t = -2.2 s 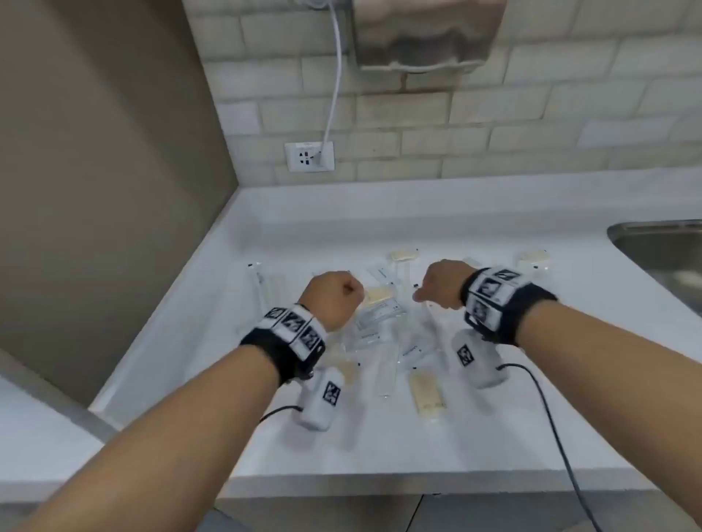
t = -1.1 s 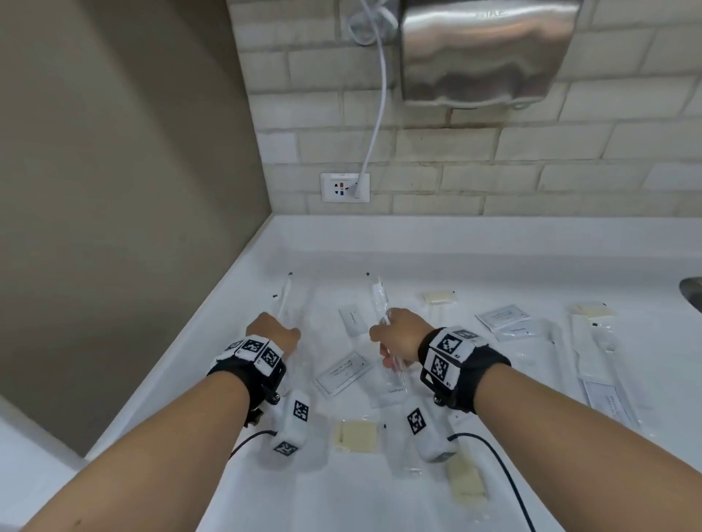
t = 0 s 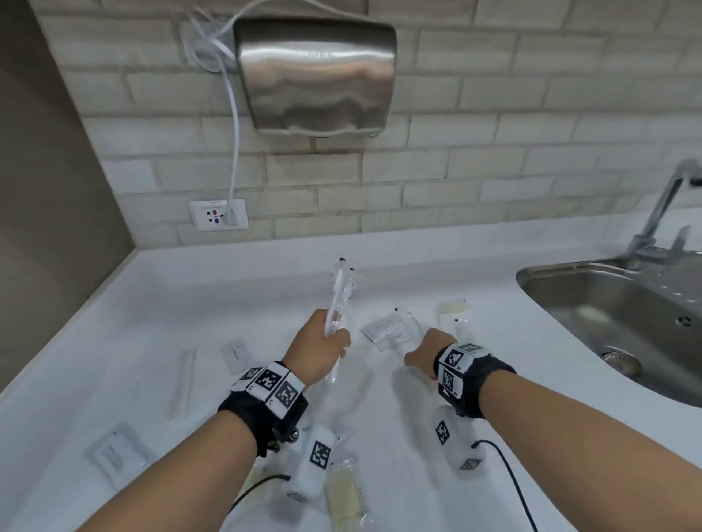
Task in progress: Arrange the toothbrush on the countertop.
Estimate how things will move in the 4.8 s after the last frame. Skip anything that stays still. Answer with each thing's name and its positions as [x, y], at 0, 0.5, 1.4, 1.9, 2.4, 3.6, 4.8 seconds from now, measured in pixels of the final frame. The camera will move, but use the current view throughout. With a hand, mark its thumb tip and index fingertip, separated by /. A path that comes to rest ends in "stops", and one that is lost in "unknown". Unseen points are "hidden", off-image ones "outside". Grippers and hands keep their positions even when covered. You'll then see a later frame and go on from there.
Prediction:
toothbrush in clear wrapper: [336, 316] [379, 316] [399, 339] [335, 327] [203, 288] [163, 281] hidden
toothbrush in clear wrapper: [338, 316] [378, 316] [399, 338] [336, 327] [207, 288] [170, 278] [183, 302]
toothbrush in clear wrapper: [342, 316] [379, 319] [394, 339] [334, 328] [215, 299] [192, 301] [192, 301]
toothbrush in clear wrapper: [412, 329] [433, 352] [501, 360] [423, 329] [244, 289] [153, 250] [153, 250]
toothbrush in clear wrapper: [472, 353] [472, 353] [482, 349] [407, 314] [265, 283] [244, 279] [265, 286]
left hand: [345, 334]/[343, 323] [385, 327]/[378, 321] [399, 353]/[392, 339] [337, 336]/[335, 326] [218, 302]/[210, 298] [170, 291]/[154, 292] [175, 309]/[169, 315]
right hand: [408, 355]/[411, 339] [440, 367]/[438, 350] [478, 372]/[485, 375] [403, 325]/[409, 320] [262, 296]/[274, 286] [242, 295]/[259, 287] [263, 292]/[275, 302]

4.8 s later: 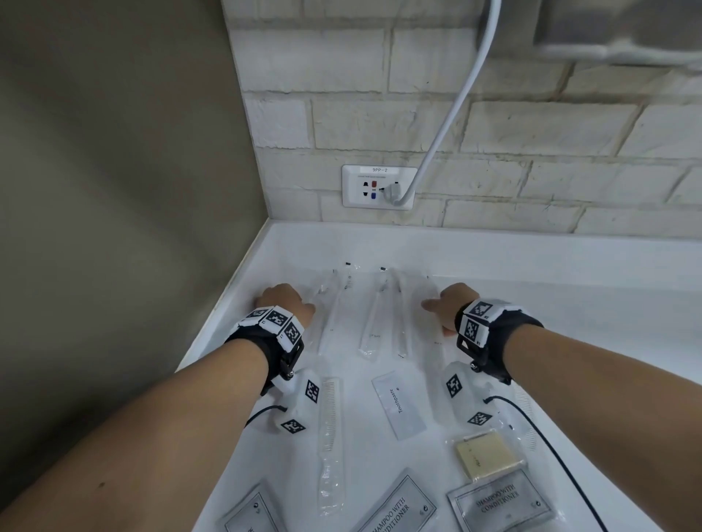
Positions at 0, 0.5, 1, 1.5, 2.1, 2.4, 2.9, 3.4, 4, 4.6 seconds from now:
toothbrush in clear wrapper: [325, 305] [312, 294] [309, 287] [310, 287] [322, 284] [328, 282] stops
toothbrush in clear wrapper: [339, 307] [345, 278] [330, 291] [336, 289] [349, 284] stops
toothbrush in clear wrapper: [375, 315] [375, 315] [375, 315] [375, 315] [375, 315] [389, 307] [394, 298] [390, 296] stops
toothbrush in clear wrapper: [432, 302] [424, 289] [424, 289] [424, 289] [424, 289] [424, 289] [424, 289] [424, 289] [428, 304] [441, 308]
left hand: [311, 308]/[304, 315] [288, 308]/[299, 299] [293, 306]/[297, 294] [295, 310]/[297, 297] [301, 296]/[300, 286] [375, 319]/[377, 301] [361, 339]/[363, 315] [361, 337]/[360, 312] [389, 323]/[388, 303] [396, 342]/[396, 316]
right hand: [420, 303]/[434, 318] [323, 330]/[330, 298] [314, 344]/[318, 307] [319, 342]/[322, 302] [339, 316]/[335, 289] [401, 331]/[397, 295] [383, 349]/[378, 307] [382, 340]/[382, 305] [435, 334]/[424, 303] [446, 343]/[437, 317]

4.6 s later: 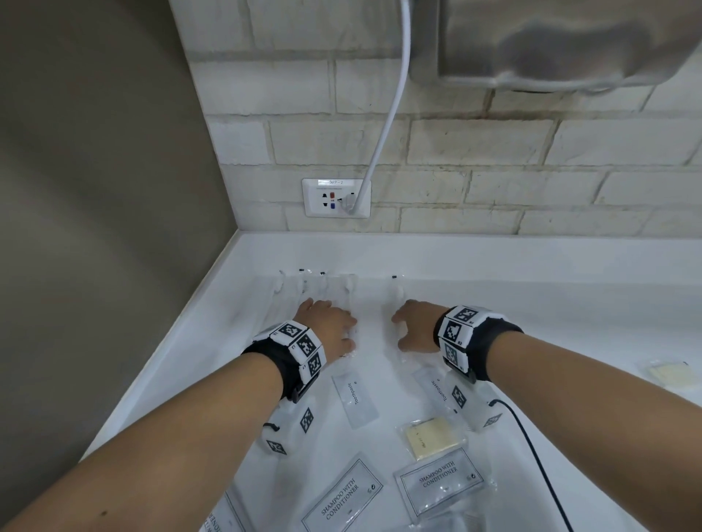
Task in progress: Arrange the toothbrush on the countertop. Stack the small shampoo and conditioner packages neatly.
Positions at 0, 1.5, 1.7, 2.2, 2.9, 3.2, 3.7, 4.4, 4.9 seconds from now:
toothbrush in clear wrapper: [397, 307] [374, 305] [371, 304] [371, 310] stops
white shampoo and conditioner sachet: [343, 497] [343, 497] [343, 497] [343, 497] [343, 497] outside [331, 507] [321, 488] [246, 502]
white shampoo and conditioner sachet: [440, 483] [440, 483] [440, 483] [440, 483] [440, 483] [415, 478] [396, 488] [386, 521] [285, 523]
left hand: [355, 340]/[357, 316] [348, 337]/[352, 314] [348, 337]/[352, 315] [344, 337]/[349, 315] [331, 471]/[366, 448] outside/[312, 504] outside/[318, 512] [328, 510]/[324, 516] [282, 505]/[296, 493]
right hand: [400, 338]/[395, 316] [373, 347]/[375, 316] [370, 346]/[373, 317] [377, 349]/[378, 319] [443, 519]/[413, 458] [442, 523]/[409, 452] [410, 514]/[396, 474] [413, 528]/[362, 508] [275, 514]/[277, 454]

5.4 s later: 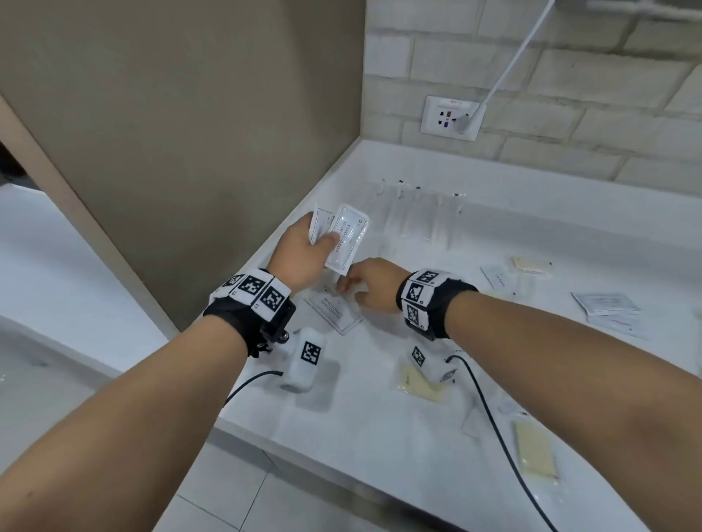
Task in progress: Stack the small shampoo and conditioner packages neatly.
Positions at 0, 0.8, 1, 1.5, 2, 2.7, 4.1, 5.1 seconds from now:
white shampoo and conditioner sachet: [335, 309] [380, 287] [422, 263] [532, 281] [563, 269] [582, 305] [655, 352] hidden
white shampoo and conditioner sachet: [320, 225] [351, 236] [398, 235] [505, 247] [527, 236] [544, 273] [608, 312] hidden
white shampoo and conditioner sachet: [347, 238] [370, 247] [420, 234] [539, 257] [568, 243] [587, 285] [661, 336] [618, 349]
white shampoo and conditioner sachet: [605, 303] [605, 303] [605, 303] [604, 303] [603, 303] [663, 335] hidden hidden
left hand: [334, 233]/[336, 225] [358, 241]/[365, 235] [414, 239]/[420, 235] [546, 262]/[537, 253] [580, 248]/[567, 242] [603, 288]/[591, 283] [685, 338]/[670, 334] [609, 383]/[602, 341]
right hand: [361, 294]/[338, 290] [401, 295]/[400, 279] [427, 269]/[429, 247] [578, 289]/[602, 266] [619, 302]/[605, 285] [653, 344]/[670, 321] outside [645, 378]/[630, 347]

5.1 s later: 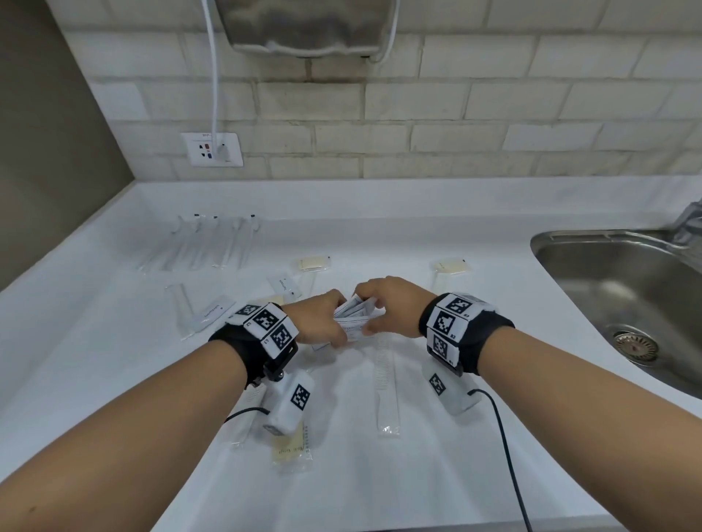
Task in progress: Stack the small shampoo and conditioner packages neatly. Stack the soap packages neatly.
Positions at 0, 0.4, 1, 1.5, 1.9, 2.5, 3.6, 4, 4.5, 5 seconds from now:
white shampoo and conditioner sachet: [355, 315] [356, 325] [358, 332] [356, 321] [334, 230] [339, 223] stops
wrapped pale yellow soap: [313, 263] [313, 263] [313, 263] [313, 263] [313, 263] [313, 263] [313, 263] [313, 263] [313, 263] [321, 278]
left hand: [344, 346]/[345, 313] [342, 336]/[351, 315] [345, 338]/[346, 322] [341, 325]/[343, 301] [330, 238]/[314, 216] [335, 221]/[322, 223] [324, 220]/[324, 221] [332, 226]/[323, 224] [315, 228]/[306, 217] [267, 307]/[265, 293]
right hand: [365, 332]/[356, 311] [366, 337]/[368, 313] [375, 348]/[371, 326] [371, 329]/[366, 317] [350, 242]/[348, 230] [345, 227]/[355, 229] [354, 224]/[357, 220] [355, 225]/[358, 220] [334, 231]/[339, 220] [324, 281]/[316, 269]

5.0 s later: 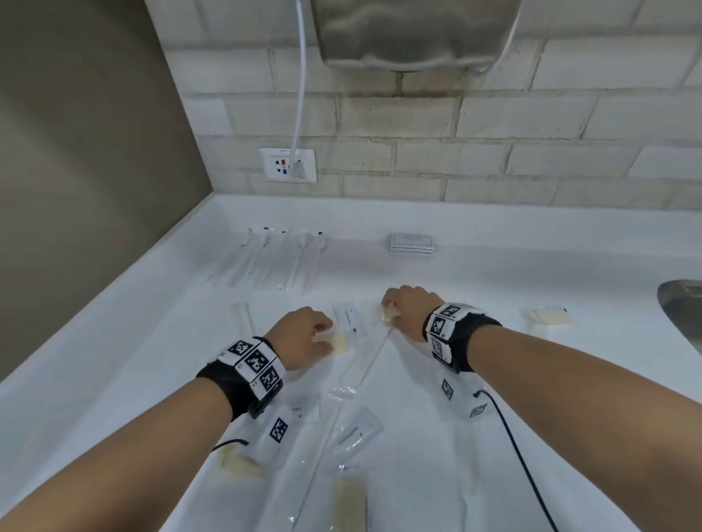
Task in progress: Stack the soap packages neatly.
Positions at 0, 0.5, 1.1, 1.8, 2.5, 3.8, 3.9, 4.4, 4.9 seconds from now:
wrapped pale yellow soap: [335, 343] [341, 341] [428, 337] [482, 311] [431, 319] [220, 395] [204, 393] [179, 391] [174, 412]
wrapped pale yellow soap: [389, 313] [388, 333] [438, 327] [473, 305] hidden hidden hidden hidden hidden
wrapped pale yellow soap: [550, 317] [550, 317] [544, 312] [537, 307] [434, 312] hidden hidden hidden hidden
wrapped pale yellow soap: [350, 503] [350, 503] [350, 503] [350, 503] [350, 503] [292, 453] [260, 456] [244, 454] hidden
left hand: [331, 344]/[329, 325] [336, 333]/[341, 326] [424, 328]/[430, 319] [463, 304]/[468, 297] [403, 308]/[421, 292] [226, 366]/[245, 348] [212, 365]/[232, 346] [192, 364]/[210, 344] [204, 391]/[235, 367]
right hand: [394, 318]/[385, 302] [387, 346]/[375, 321] [444, 336]/[439, 309] [543, 315]/[536, 307] [433, 302]/[422, 298] [265, 469]/[279, 442] [226, 476]/[238, 434] [221, 478]/[224, 446] [209, 421]/[221, 386]

